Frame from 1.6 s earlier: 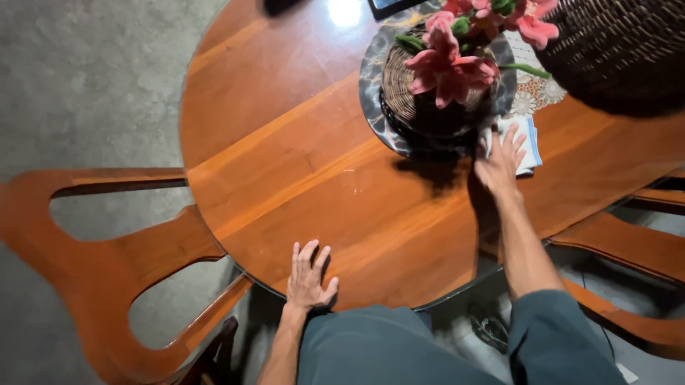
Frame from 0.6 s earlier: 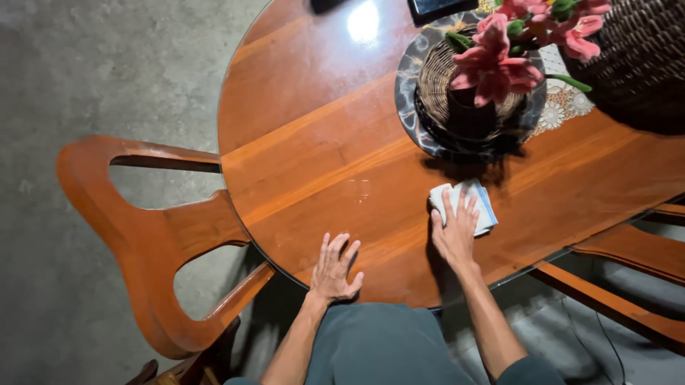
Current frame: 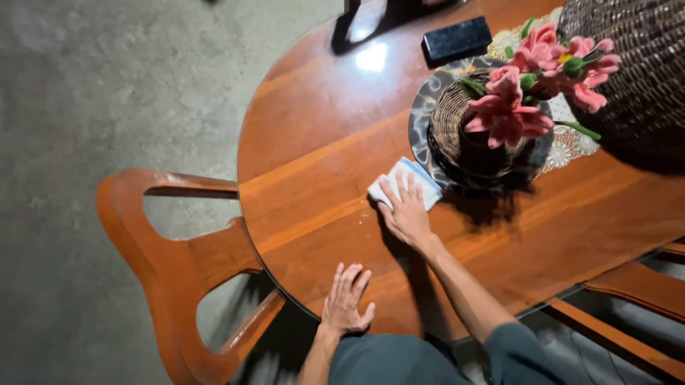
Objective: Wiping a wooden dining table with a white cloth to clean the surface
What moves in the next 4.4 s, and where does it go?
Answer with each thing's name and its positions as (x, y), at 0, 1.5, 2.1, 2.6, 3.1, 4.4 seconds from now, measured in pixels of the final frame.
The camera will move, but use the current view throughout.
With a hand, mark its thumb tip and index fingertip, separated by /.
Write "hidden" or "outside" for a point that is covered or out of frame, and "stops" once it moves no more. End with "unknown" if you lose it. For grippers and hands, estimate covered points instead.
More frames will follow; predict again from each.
white cloth with blue stripe: (405, 185) (389, 169) (395, 218) (455, 287) (408, 284) (394, 286)
left hand: (374, 303)/(369, 272) (370, 301)/(366, 270) (369, 300)/(369, 270) (370, 295)/(371, 271) (380, 303)/(375, 276) (407, 308)/(409, 279)
right hand: (381, 205)/(382, 180) (368, 188)/(363, 165) (377, 243)/(369, 221) (429, 309)/(428, 284) (388, 315)/(382, 289) (487, 321)/(482, 307)

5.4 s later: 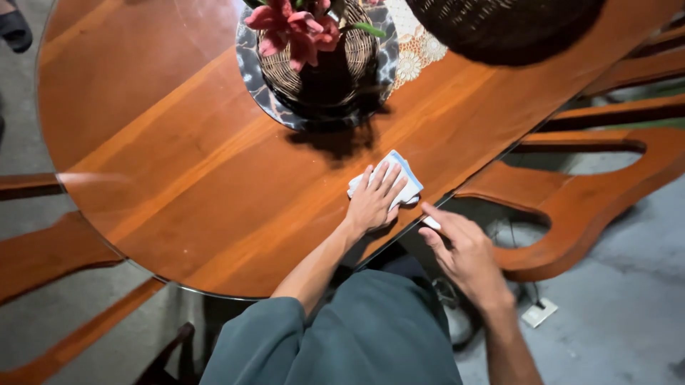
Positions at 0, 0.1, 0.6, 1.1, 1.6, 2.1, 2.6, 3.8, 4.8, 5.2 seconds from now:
white cloth with blue stripe: (386, 181) (397, 172) (398, 195) (412, 160) (421, 95) (402, 141) (438, 70) (426, 95) (419, 111) (400, 152)
left hand: (399, 204)/(408, 176) (411, 195)/(418, 167) (417, 214)/(416, 185) (430, 178)/(433, 153) (436, 114)/(437, 86) (422, 157)/(417, 127) (462, 88)/(453, 57) (447, 117)/(439, 80) (445, 131)/(439, 93) (419, 175)/(420, 139)
right hand: (419, 232)/(418, 209) (440, 231)/(437, 199) (531, 194)/(517, 167) (520, 193)/(505, 165) (520, 183)/(511, 156) (532, 108)/(518, 76) (527, 118)/(512, 89) (538, 106)/(525, 77) (527, 120)/(503, 95) (527, 118)/(504, 89)

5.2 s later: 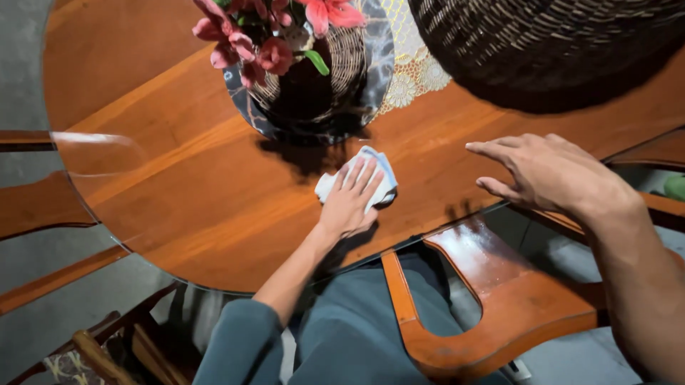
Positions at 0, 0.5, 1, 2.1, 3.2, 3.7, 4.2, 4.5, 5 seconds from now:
white cloth with blue stripe: (359, 180) (359, 190) (377, 187) (384, 173) (378, 187) (388, 126) (369, 224) (374, 225) (398, 194)
left hand: (375, 208)/(382, 171) (349, 206)/(348, 193) (370, 197)/(343, 171) (414, 198)/(401, 164) (398, 215)/(391, 175) (403, 154)/(408, 118) (373, 254)/(386, 223) (380, 252)/(394, 222) (403, 228)/(423, 190)
right hand: (481, 185)/(470, 143) (480, 189)/(470, 143) (479, 188)/(472, 140) (483, 182)/(476, 133) (481, 183)/(475, 135) (482, 179)/(478, 131) (484, 180)/(478, 132) (483, 183)/(479, 133) (478, 182)/(478, 145)

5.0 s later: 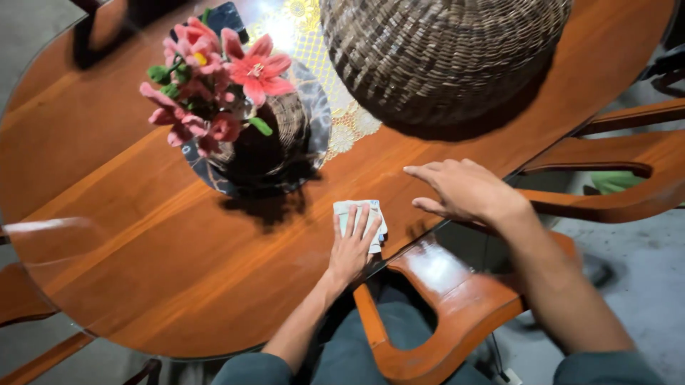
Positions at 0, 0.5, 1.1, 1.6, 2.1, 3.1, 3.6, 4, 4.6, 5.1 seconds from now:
white cloth with blue stripe: (360, 226) (377, 173) (397, 177) (483, 153) (423, 199) (471, 172) (506, 154) (530, 131) (566, 101) (590, 89)
left hand: (370, 256)/(381, 218) (391, 202)/(400, 166) (407, 202)/(421, 166) (488, 177)/(504, 147) (426, 226)/(443, 197) (470, 190)/(491, 177) (498, 174)/(516, 163) (526, 156)/(545, 145) (561, 131)/(579, 120) (586, 115)/(611, 89)
right hand: (416, 202)/(411, 172) (500, 187)/(486, 149) (585, 124)/(568, 113) (585, 124)/(571, 117) (580, 128)/(567, 123) (577, 118)/(565, 109) (578, 117)/(565, 107) (587, 128)/(568, 110) outside outside

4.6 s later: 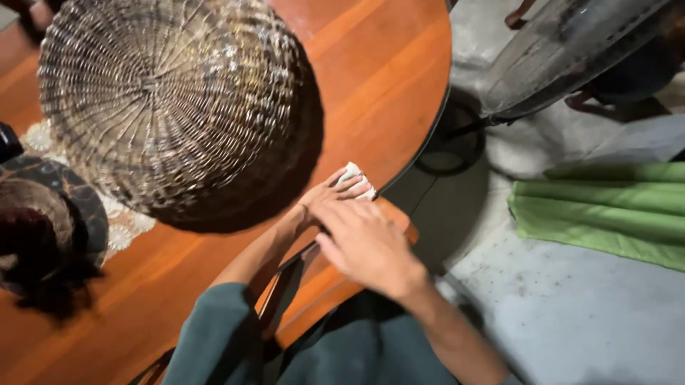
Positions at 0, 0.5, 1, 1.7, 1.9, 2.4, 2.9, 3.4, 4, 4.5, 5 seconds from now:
white cloth with blue stripe: (354, 184) (375, 172) (402, 118) (395, 97) (393, 107) (389, 126) (371, 134) (374, 142) (370, 68) (346, 38) (322, 10)
left hand: (350, 215)/(368, 202) (375, 197)/(393, 173) (413, 137)/(423, 113) (393, 202)/(377, 173) (377, 178)/(360, 152) (359, 174)/(347, 155) (348, 166)/(343, 154) (369, 172)/(348, 151) (389, 155)/(368, 125) (370, 103)/(356, 79) (368, 109)/(347, 84)
right hand: (317, 239)/(310, 210) (319, 231)/(309, 207) (385, 147)/(369, 137) (367, 129)/(378, 87) (376, 139)/(368, 109) (377, 158)/(364, 134) (365, 166)/(349, 145) (377, 175)/(357, 153) (359, 91)/(349, 63) (336, 65)/(322, 41) (314, 37)/(300, 13)

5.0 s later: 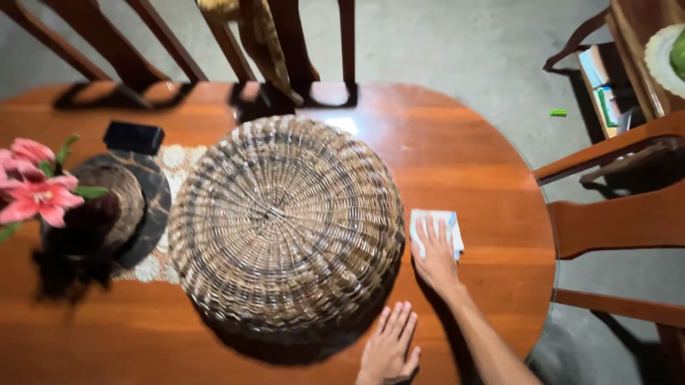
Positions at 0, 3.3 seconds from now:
white cloth with blue stripe: (436, 234) (432, 212)
left hand: (417, 350)/(415, 313) (401, 306)/(408, 293)
right hand: (415, 246)/(417, 222) (417, 233)/(412, 208)

